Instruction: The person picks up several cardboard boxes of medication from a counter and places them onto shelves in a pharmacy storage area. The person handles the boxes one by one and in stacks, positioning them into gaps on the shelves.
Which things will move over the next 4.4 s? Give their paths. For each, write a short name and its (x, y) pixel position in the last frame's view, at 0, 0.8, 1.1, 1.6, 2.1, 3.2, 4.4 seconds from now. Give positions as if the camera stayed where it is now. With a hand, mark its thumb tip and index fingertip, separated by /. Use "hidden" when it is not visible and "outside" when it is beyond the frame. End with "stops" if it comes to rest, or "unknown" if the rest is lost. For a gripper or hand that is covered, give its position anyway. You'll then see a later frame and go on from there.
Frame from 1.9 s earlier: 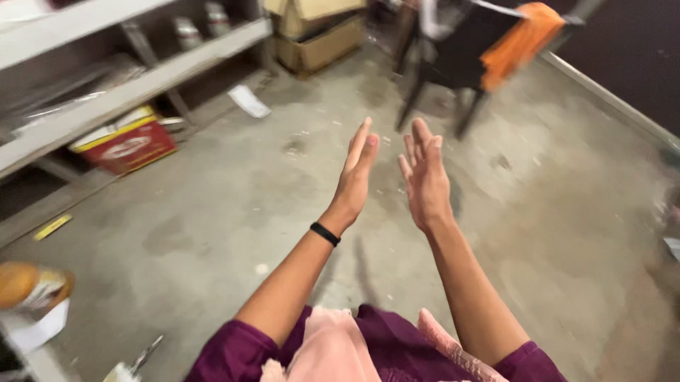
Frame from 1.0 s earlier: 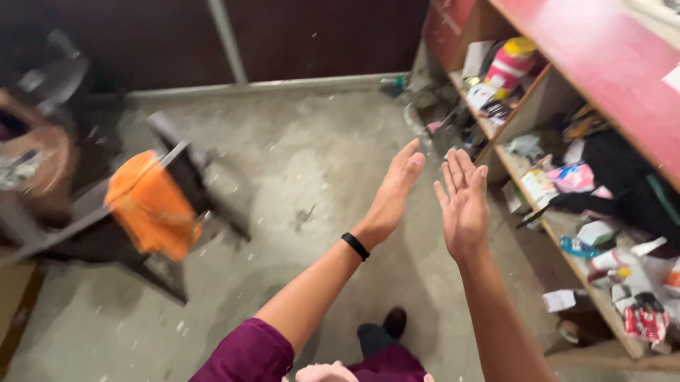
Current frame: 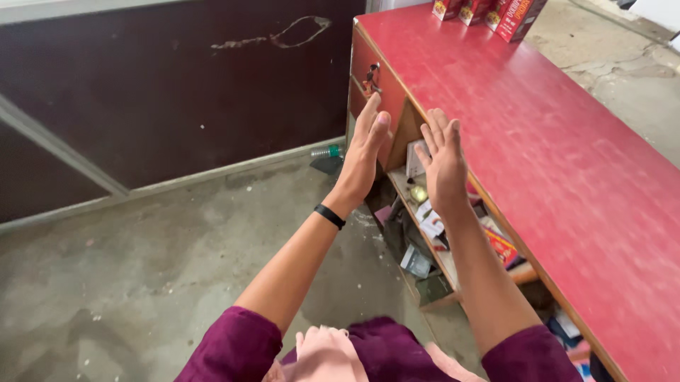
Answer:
maroon Hemo Forte box: (518, 18) (518, 18) outside (556, 79) (536, 49) (330, 197) outside
red Iglobin syrup box: (496, 13) (496, 13) (496, 13) (496, 13) outside (357, 179) outside
left hand: (380, 119)/(375, 96) (517, 61)/(503, 35) (526, 72)/(528, 35) (524, 114)/(534, 80) (515, 94)/(506, 62) (316, 160)/(314, 165) unknown
right hand: (458, 125)/(436, 110) (587, 72)/(656, 39) (601, 87)/(635, 64) (619, 39)/(674, 11) (584, 42)/(620, 17) (359, 181)/(350, 173) outside

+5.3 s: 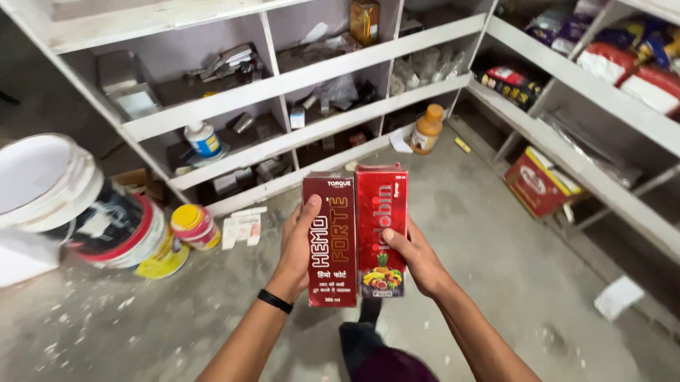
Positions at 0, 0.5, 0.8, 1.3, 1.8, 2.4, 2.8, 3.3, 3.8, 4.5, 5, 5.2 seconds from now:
maroon Hemo Forte box: (331, 241) (312, 40) (283, 8) (251, 17) (257, 9) outside outside outside outside outside outside outside
red Iglobin syrup box: (381, 230) (341, 23) outside outside outside outside outside outside outside outside outside outside
left hand: (315, 199)/(329, 202) (298, 18)/(306, 25) outside (235, 0)/(236, 8) outside/(241, 2) outside outside outside outside outside outside outside
right hand: (387, 232)/(379, 212) (345, 28)/(343, 23) outside outside outside outside outside outside outside outside outside outside

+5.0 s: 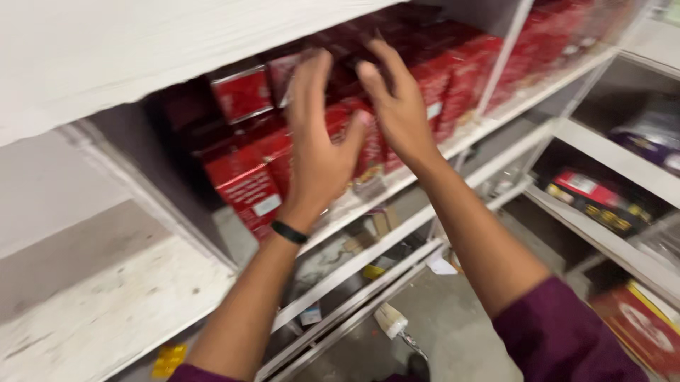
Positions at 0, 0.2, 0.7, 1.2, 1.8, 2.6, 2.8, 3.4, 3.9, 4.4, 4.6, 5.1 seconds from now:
left hand: (367, 116)/(323, 56) (461, 158)/(457, 123) outside unknown
right hand: (357, 73)/(370, 32) (557, 153)/(523, 126) outside unknown

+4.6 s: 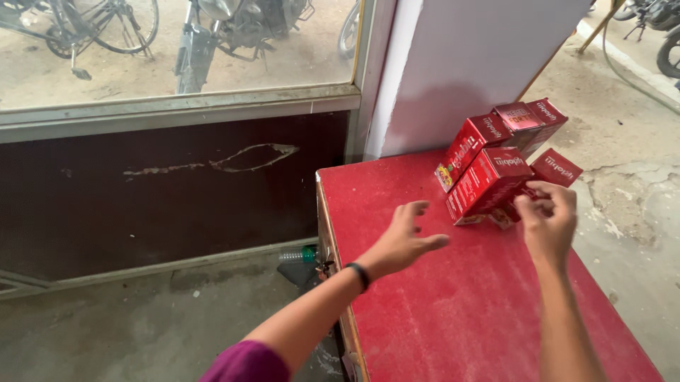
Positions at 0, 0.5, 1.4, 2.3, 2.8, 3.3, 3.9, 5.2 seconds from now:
red Iglobin syrup box: (488, 186) (429, 191) outside outside hidden hidden hidden hidden
red Iglobin syrup box: (540, 183) (420, 219) (249, 375) outside outside hidden hidden hidden
left hand: (448, 241)/(424, 205) (435, 216)/(413, 156) (205, 365)/(200, 344) outside unknown
right hand: (520, 202)/(534, 187) (447, 217)/(476, 194) (270, 358)/(268, 316) outside unknown

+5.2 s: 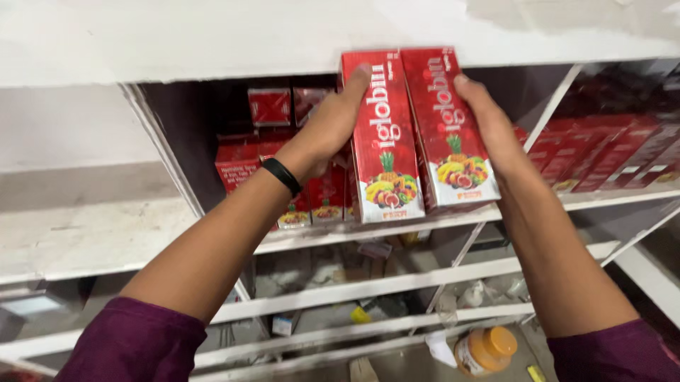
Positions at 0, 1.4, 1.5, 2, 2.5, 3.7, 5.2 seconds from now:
red Iglobin syrup box: (381, 136) (356, 132) (352, 134) (399, 123) (417, 93) hidden hidden
red Iglobin syrup box: (449, 129) (374, 82) (370, 88) (360, 89) (360, 89) (360, 89) hidden
left hand: (367, 71)/(378, 105) (330, 70)/(345, 104) (329, 70)/(348, 107) (375, 61)/(389, 89) (345, 105)/(312, 77) (511, 279)/(514, 234) unknown
right hand: (458, 81)/(432, 97) (373, 93)/(370, 69) (367, 100)/(372, 81) (399, 214)/(407, 138) (415, 103)/(433, 61) (618, 372)/(574, 306) unknown

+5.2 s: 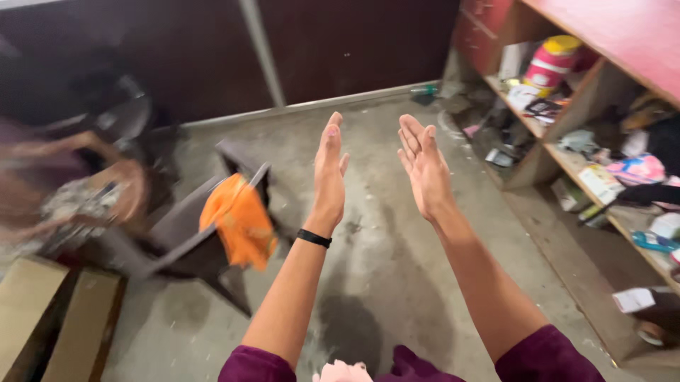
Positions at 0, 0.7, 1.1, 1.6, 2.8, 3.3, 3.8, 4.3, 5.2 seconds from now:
left hand: (330, 130)/(336, 112) (454, 6)/(456, 10) outside outside outside outside outside outside outside
right hand: (435, 131)/(408, 117) (537, 8)/(514, 10) outside outside outside outside outside outside outside

